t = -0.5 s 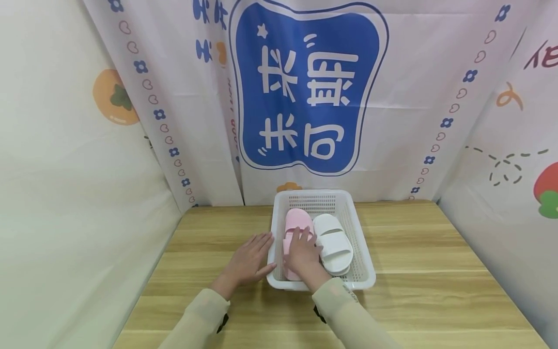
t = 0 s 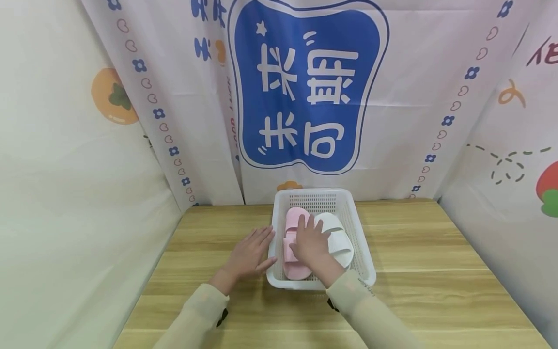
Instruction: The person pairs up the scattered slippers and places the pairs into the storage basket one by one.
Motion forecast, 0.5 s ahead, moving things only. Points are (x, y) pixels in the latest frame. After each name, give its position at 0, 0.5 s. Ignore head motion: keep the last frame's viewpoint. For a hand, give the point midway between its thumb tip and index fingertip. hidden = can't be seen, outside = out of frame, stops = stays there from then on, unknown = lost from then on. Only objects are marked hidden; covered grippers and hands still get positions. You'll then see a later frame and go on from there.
right hand: (289, 230) (300, 217)

